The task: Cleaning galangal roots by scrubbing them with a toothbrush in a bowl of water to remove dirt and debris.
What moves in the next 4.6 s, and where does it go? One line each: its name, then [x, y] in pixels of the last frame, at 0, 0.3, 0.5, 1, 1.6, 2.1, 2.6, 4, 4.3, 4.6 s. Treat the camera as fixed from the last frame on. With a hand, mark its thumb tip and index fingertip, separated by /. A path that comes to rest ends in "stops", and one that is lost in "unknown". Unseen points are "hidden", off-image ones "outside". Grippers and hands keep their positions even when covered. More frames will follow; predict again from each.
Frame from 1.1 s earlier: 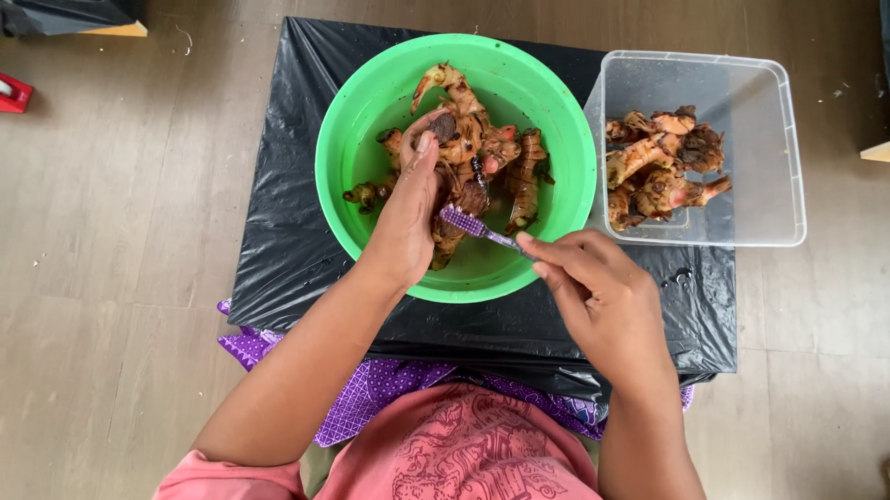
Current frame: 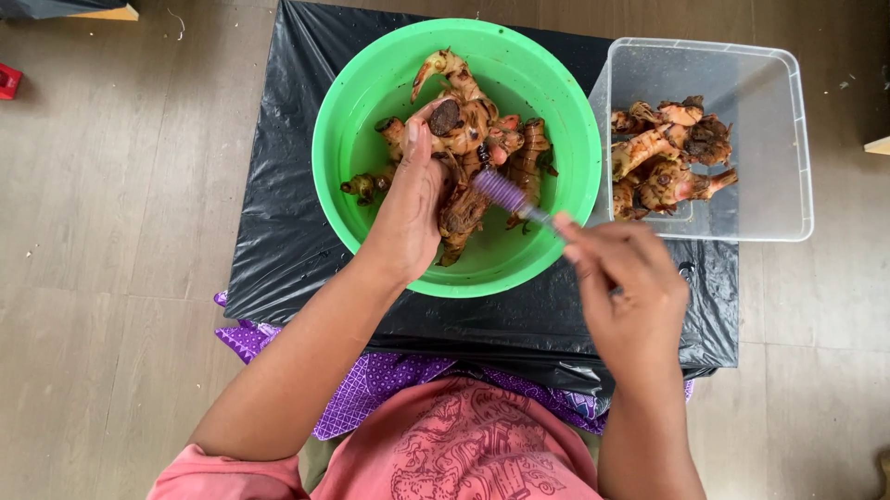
purple toothbrush: [533, 212] [535, 219] [530, 208] [516, 216] [506, 228] [482, 258] [512, 218] [536, 222] stops
galangal root with a brown tapered end: [459, 181] [457, 179] [456, 179] [459, 184] [462, 183] [463, 183] [461, 181] [489, 227] [462, 161] [457, 128]
left hand: [418, 129]/[461, 93] [416, 127]/[449, 93] [423, 106]/[428, 86] [419, 132]/[464, 98] [404, 122]/[452, 114] [400, 134]/[429, 110] [401, 100]/[423, 83] [467, 231]/[469, 227] [488, 184]/[506, 102] [428, 121]/[451, 84]
right hand: [576, 242]/[563, 222] [576, 245]/[561, 222] [576, 235]/[562, 215] [551, 248]/[536, 226] [550, 254]/[534, 237] [535, 275]/[517, 264] [556, 241]/[543, 220] [563, 217]/[569, 225] [578, 224]/[574, 216] [569, 243]/[554, 212]

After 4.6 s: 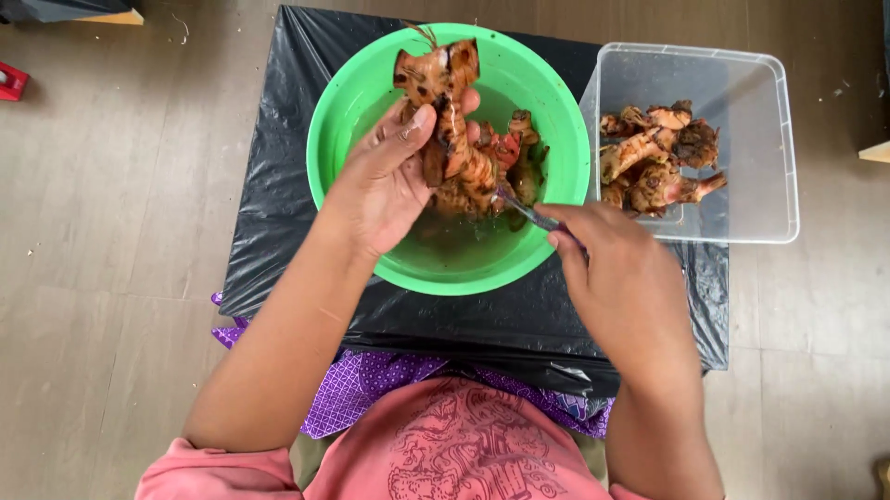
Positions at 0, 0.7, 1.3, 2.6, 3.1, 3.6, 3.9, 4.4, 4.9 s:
purple toothbrush: [534, 217] [487, 205] [519, 180] [545, 175] [542, 192] [495, 183] [504, 157] [502, 162] [520, 164]
galangal root with a brown tapered end: [452, 128] [449, 181] [469, 185] [476, 175] [440, 171] [450, 194] [448, 190] [457, 196] [459, 190]
left hand: [424, 120]/[446, 85] [426, 130]/[468, 129] [452, 147]/[465, 116] [461, 157]/[476, 92] [419, 125]/[445, 104] [426, 130]/[465, 154] [426, 131]/[476, 156] [438, 135]/[471, 158] [429, 130]/[460, 114]
right hand: [561, 240]/[547, 211] [525, 228]/[516, 199] [557, 202]/[549, 185] [586, 205]/[584, 185] [566, 215]/[564, 190] [539, 197]/[526, 183] [539, 174]/[530, 160] [536, 188]/[526, 167] [549, 197]/[542, 172]

